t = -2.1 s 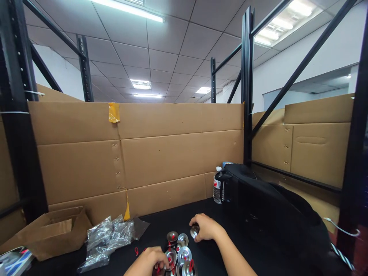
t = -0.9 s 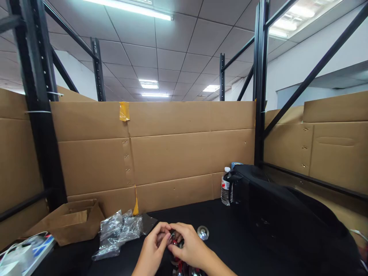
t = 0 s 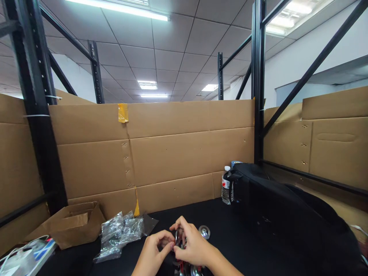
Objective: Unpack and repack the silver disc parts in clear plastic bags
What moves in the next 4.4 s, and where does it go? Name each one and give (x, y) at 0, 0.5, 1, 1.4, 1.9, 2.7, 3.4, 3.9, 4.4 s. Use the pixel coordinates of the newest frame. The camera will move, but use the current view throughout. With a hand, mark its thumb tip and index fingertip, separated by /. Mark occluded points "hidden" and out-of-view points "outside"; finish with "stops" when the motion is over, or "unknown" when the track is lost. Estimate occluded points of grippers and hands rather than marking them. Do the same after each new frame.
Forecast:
silver metal disc: (178, 238) (196, 212) (201, 229) (202, 230) hidden hidden (203, 232) (203, 232) hidden
silver metal disc: hidden hidden hidden hidden (179, 256) (181, 256) (175, 239) (201, 221) (202, 230)
silver metal disc: (173, 245) (173, 245) (173, 245) (173, 245) (173, 243) (169, 244) (164, 245) (164, 245) (171, 246)
short red cord loop: (181, 242) (150, 246) hidden hidden hidden hidden hidden hidden hidden
short red cord loop: hidden hidden hidden hidden hidden hidden (178, 236) (154, 248) hidden
left hand: (176, 242)/(175, 246) (151, 243)/(152, 247) (163, 258)/(169, 249) (174, 274)/(180, 266) (170, 259)/(177, 257) (176, 263)/(181, 261) (173, 243)/(174, 245) (148, 251)/(155, 249) (171, 254)/(181, 243)
right hand: (177, 251)/(175, 234) (195, 221)/(192, 205) (205, 237)/(199, 225) (208, 239)/(200, 227) (196, 231)/(190, 222) (186, 250)/(180, 240) (174, 259)/(169, 235) (202, 230)/(202, 218) (206, 241)/(202, 225)

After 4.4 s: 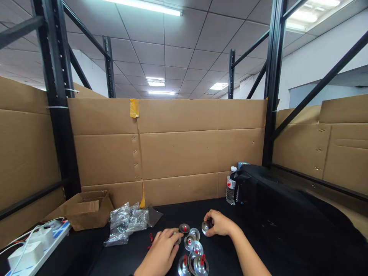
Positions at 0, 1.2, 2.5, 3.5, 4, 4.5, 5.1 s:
silver metal disc: (178, 238) (178, 230) (206, 226) (207, 226) (208, 227) (208, 227) hidden
silver metal disc: (184, 266) (184, 266) (184, 266) (184, 266) (186, 251) (183, 238) (180, 229)
short red cord loop: hidden (180, 231) (158, 237) hidden hidden hidden hidden
short red cord loop: (185, 261) (185, 261) (185, 261) hidden hidden (181, 234) (183, 226)
left hand: (175, 246)/(185, 237) (175, 227)/(177, 225) (156, 242)/(162, 240) (183, 267)/(190, 256) (190, 266)/(192, 267) (178, 232)/(180, 229) (181, 232)/(180, 232)
right hand: (209, 238)/(205, 223) (178, 244)/(173, 224) (209, 241)/(203, 221) (193, 257)/(185, 245) (191, 246)/(183, 241) (180, 256)/(176, 238) (180, 239)/(176, 220)

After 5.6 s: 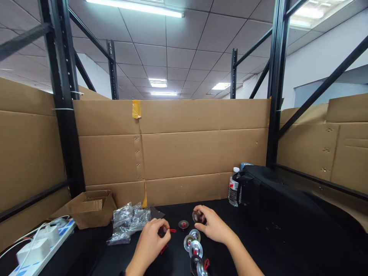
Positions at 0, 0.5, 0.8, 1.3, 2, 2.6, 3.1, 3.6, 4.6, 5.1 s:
silver metal disc: (198, 217) (207, 229) (207, 230) hidden hidden hidden hidden hidden hidden hidden
silver metal disc: (194, 264) (194, 264) (194, 264) (191, 253) (182, 225) (184, 234) (192, 223) (207, 229) hidden hidden
short red cord loop: hidden hidden hidden hidden (186, 228) (187, 232) (174, 233) hidden hidden hidden
left hand: (166, 233)/(168, 235) (168, 248)/(176, 237) (187, 268)/(197, 259) (199, 269)/(202, 268) (183, 229)/(184, 227) (185, 237)/(186, 236) (168, 237)/(173, 238) (167, 247)/(175, 239) (186, 259)/(190, 260) (186, 256)/(188, 258)
right hand: (198, 228)/(194, 215) (212, 242)/(205, 227) (206, 233)/(200, 220) (198, 234)/(192, 225) (182, 236)/(180, 217) (179, 257)/(176, 228) (191, 238)/(186, 218) (210, 244)/(205, 227) (198, 245)/(190, 234) (196, 246)/(189, 236)

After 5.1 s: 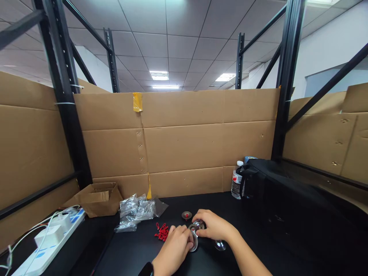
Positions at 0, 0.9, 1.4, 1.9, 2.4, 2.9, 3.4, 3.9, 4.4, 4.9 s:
silver metal disc: (194, 240) (200, 211) (212, 219) (209, 218) (209, 218) hidden hidden hidden hidden hidden
silver metal disc: (220, 245) (220, 245) (220, 245) (215, 240) (213, 240) (199, 235) (185, 221) (183, 222) (188, 218) (210, 219)
short red cord loop: hidden (175, 220) (172, 233) hidden hidden hidden hidden hidden hidden hidden
short red cord loop: (219, 242) (219, 242) (219, 242) (211, 238) (203, 235) (196, 232) (180, 218) (179, 221) (177, 225) (161, 229)
left hand: (189, 244)/(192, 245) (172, 225)/(178, 224) (167, 230)/(171, 228) (174, 229)/(178, 228) (177, 232)/(181, 232) (181, 235)/(186, 236) (185, 224)/(187, 223) (182, 222)/(182, 226) (176, 224)/(179, 226) (165, 231)/(169, 231)
right hand: (199, 235)/(192, 226) (201, 221)/(194, 206) (215, 229)/(209, 213) (218, 252)/(212, 233) (220, 249)/(213, 241) (205, 242)/(196, 235) (184, 224)/(187, 217) (182, 232)/(182, 214) (187, 232)/(187, 214) (216, 231)/(209, 216)

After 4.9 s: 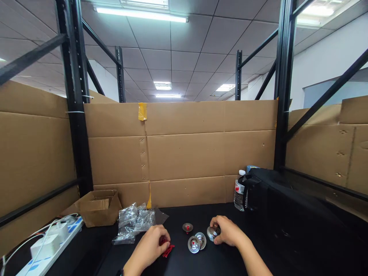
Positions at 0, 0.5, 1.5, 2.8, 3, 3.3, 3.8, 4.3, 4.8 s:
silver metal disc: (213, 232) (212, 233) (211, 233) (221, 235) (221, 235) (221, 235) (221, 235) hidden hidden
silver metal disc: (194, 245) (194, 245) (194, 245) (185, 230) (187, 225) (182, 231) (190, 231) (216, 230) (219, 235)
short red cord loop: (194, 245) (194, 245) (194, 245) (180, 229) (185, 219) (186, 228) (181, 236) (165, 240) hidden
left hand: (165, 244)/(169, 245) (170, 238)/(173, 241) (173, 246)/(176, 249) (185, 234)/(187, 230) (187, 236)/(186, 244) (185, 234)/(187, 231) (176, 238)/(178, 242) (159, 245)/(162, 247) (158, 246)/(159, 247)
right hand: (219, 246)/(212, 229) (215, 241)/(209, 230) (218, 243)/(208, 231) (185, 241)/(183, 223) (187, 233)/(191, 221) (186, 244)/(184, 222) (191, 244)/(184, 228) (224, 240)/(215, 228) (230, 246)/(217, 230)

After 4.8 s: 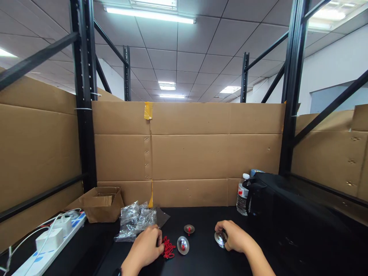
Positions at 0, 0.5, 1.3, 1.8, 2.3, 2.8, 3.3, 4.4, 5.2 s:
silver metal disc: (183, 245) (182, 246) (191, 226) (182, 234) (203, 225) (219, 233) (220, 238) stops
silver metal disc: (189, 229) (189, 229) (189, 229) (189, 229) (189, 229) (189, 229) (189, 229) (195, 230) (184, 237)
short red cord loop: (183, 247) (182, 247) (186, 227) (188, 233) (171, 239) hidden hidden hidden hidden
left hand: (159, 246)/(160, 247) (172, 241)/(175, 237) (177, 244)/(179, 245) (184, 240)/(185, 241) (165, 239)/(169, 239) (159, 246)/(162, 246) (163, 241)/(166, 242) (178, 236)/(182, 241) (182, 239)/(183, 242)
right hand: (232, 250)/(218, 233) (193, 269)/(183, 255) (188, 233)/(188, 218) (182, 241)/(184, 227) (203, 232)/(199, 223) (222, 242)/(217, 229) (228, 247)/(217, 233) (195, 235)/(188, 228) (185, 252)/(184, 231)

